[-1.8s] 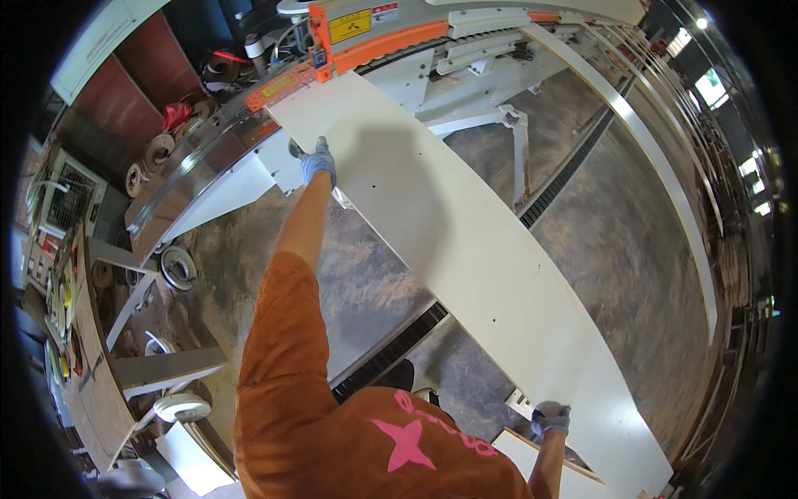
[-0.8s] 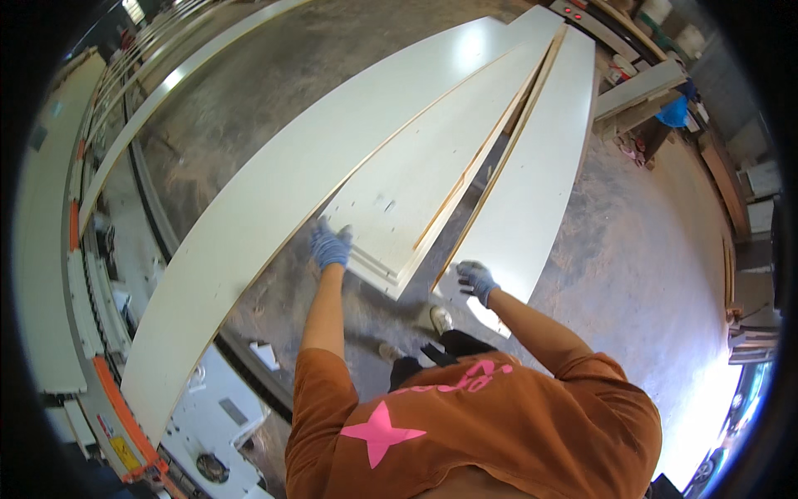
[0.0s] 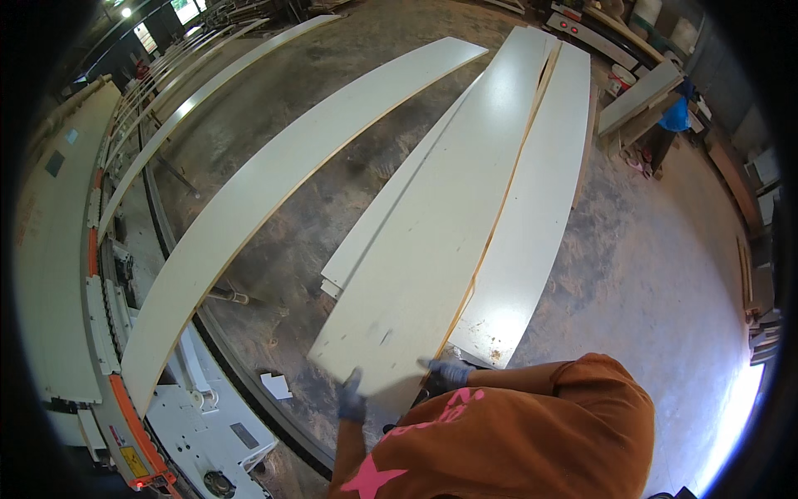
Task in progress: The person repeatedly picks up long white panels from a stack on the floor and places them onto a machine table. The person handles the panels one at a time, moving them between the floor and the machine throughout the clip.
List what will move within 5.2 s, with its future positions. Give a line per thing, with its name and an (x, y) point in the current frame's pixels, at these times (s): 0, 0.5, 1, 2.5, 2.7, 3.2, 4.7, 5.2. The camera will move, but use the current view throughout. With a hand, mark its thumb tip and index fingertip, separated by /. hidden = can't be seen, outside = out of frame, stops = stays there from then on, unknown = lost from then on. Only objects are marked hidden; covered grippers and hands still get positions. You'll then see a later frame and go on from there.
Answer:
long white panel: (436, 218) (345, 301) (300, 385) (269, 406) (263, 400) (286, 320) (231, 204) (231, 204)
long white panel: (380, 215) (380, 215) (380, 215) (380, 215) (380, 215) (380, 215) (439, 217) (326, 339)
left hand: (359, 372)/(352, 361) (250, 484)/(234, 482) (278, 485)/(284, 488) (230, 496)/outside (225, 491)/outside (209, 455)/(217, 446) (395, 336)/(392, 331) (257, 471)/(254, 488)
right hand: (425, 348)/(425, 355) (375, 337)/(372, 342) (432, 223)/(419, 233) (402, 297)/(395, 320) (388, 291)/(386, 312) (361, 295)/(361, 303) (431, 337)/(425, 340) (438, 240)/(424, 249)

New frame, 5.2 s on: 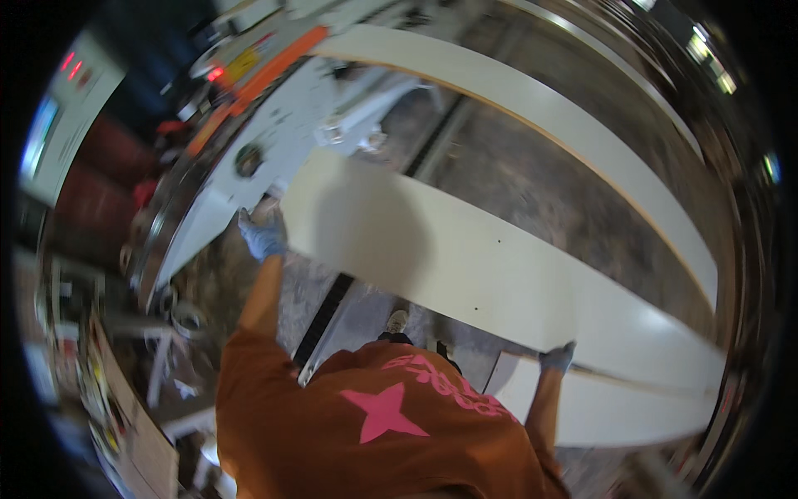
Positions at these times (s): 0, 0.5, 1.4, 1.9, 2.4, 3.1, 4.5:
long white panel: (474, 268) (402, 250) (331, 212) (340, 204) (410, 168) (667, 175) (667, 175)
long white panel: (611, 412) (611, 412) (611, 412) (611, 412) (611, 412) (598, 418) (397, 284)
left hand: (285, 220)/(260, 219) (268, 219)/(261, 235) (235, 188)/(226, 207) (238, 180)/(231, 197) (270, 148)/(282, 151) (475, 388)/(475, 385) (236, 247)/(232, 262)
right hand: (574, 341)/(562, 330) (581, 349)/(578, 337) (529, 352)/(531, 356) (536, 355)/(546, 353) (544, 302)/(540, 298) (490, 426)/(481, 427) (544, 397)/(549, 394)

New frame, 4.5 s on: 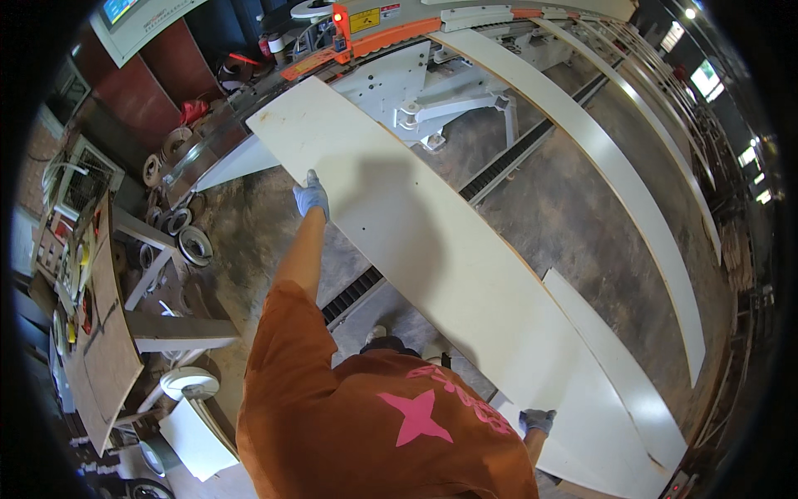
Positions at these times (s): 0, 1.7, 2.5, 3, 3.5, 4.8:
long white panel: (449, 262) (536, 222) (696, 205) stops
long white panel: (617, 362) (617, 362) (612, 366) (603, 362) (493, 252) (434, 181)
left hand: (311, 172)/(296, 185) (368, 108)/(376, 114) (507, 331)/(501, 327) (447, 302)/(451, 294) (363, 180)/(347, 182) (312, 114)/(296, 131)
right hand: (528, 418)/(532, 416) (560, 332)/(553, 332) (532, 388)/(526, 386) (548, 378)/(540, 373) (591, 375)/(584, 362) (536, 333)/(520, 328)

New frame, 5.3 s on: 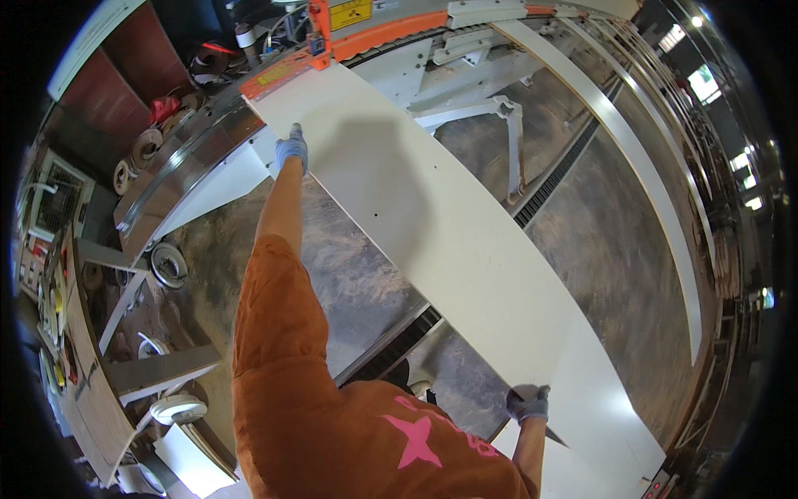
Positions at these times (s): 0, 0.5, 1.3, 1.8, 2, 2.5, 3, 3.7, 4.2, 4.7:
long white panel: (455, 243) (513, 272) (635, 151) stops
long white panel: hidden hidden (584, 405) (589, 420) (590, 424) (560, 363) (470, 301) (449, 261) (429, 245) (448, 257)
left hand: (292, 125)/(275, 144) (300, 134)/(302, 125) (503, 372)/(503, 355) (496, 372)/(495, 366) (502, 395)/(502, 386) (363, 244)/(358, 232) (320, 261)/(332, 246) (288, 169)/(271, 190) (281, 144)/(268, 164) (283, 138)/(276, 157)
right hand: (549, 385)/(533, 382) (557, 364)/(546, 357) (522, 393)/(515, 393) (529, 403)/(517, 401) (556, 426)/(547, 419) (557, 396)/(546, 378) (579, 414)/(569, 400) (521, 398)/(518, 390) (538, 392)/(512, 389) (540, 400)/(522, 390)

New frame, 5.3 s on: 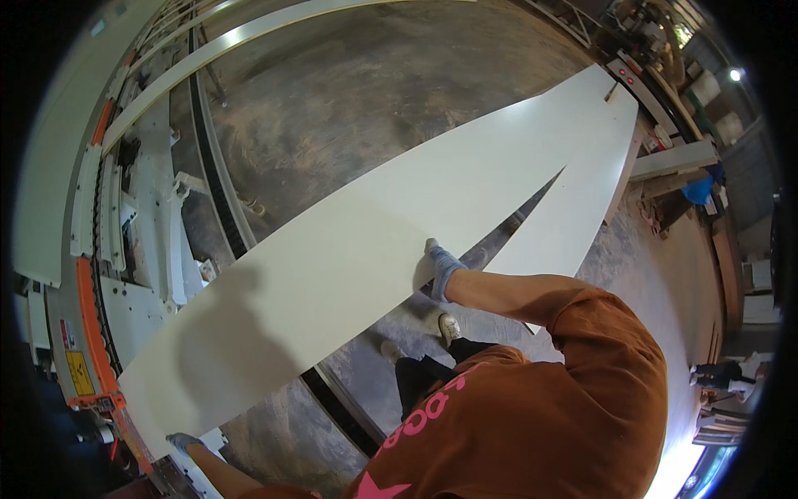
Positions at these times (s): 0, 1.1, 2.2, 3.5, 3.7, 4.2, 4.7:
long white panel: (362, 249) (266, 85) stops
long white panel: (567, 212) (572, 236) (575, 267) (504, 301) (459, 312) (333, 323) (309, 312)
left hand: (155, 420)/(164, 412) (355, 361)/(342, 349) (482, 364)/(477, 361) (400, 404)/(399, 386) (316, 428)/(312, 414) (261, 435)/(259, 433) (225, 430)/(234, 436)
right hand: (428, 244)/(420, 256) (543, 338)/(537, 343) (532, 417)/(525, 417) (578, 315)/(572, 308) (541, 296)/(526, 292) (455, 285)/(438, 290) (495, 264)/(499, 260)

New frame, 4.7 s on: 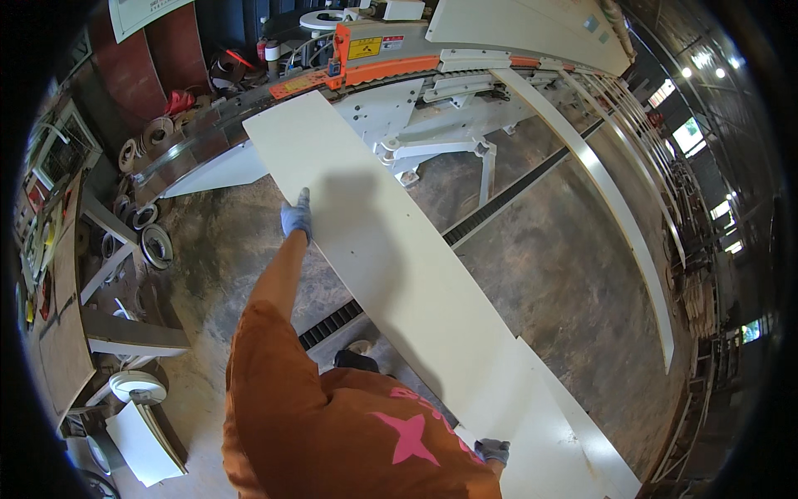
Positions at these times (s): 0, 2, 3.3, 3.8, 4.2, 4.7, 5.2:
long white panel: (418, 287) (571, 182) stops
long white panel: (536, 468) outside (442, 376) (406, 291) (401, 256) (413, 254) (499, 309)
left hand: (304, 193)/(289, 200) (414, 379)/(428, 369) (283, 227)/(286, 232) (289, 189)/(267, 199) (297, 159)/(273, 171) (297, 153)/(275, 167) (294, 157)/(304, 147)
right hand: (480, 446)/(481, 449) (425, 488)/(417, 481) (463, 466)/(470, 455) (462, 448)/(466, 446) (460, 441)/(464, 447) (472, 428)/(475, 433) (514, 384)/(503, 380)

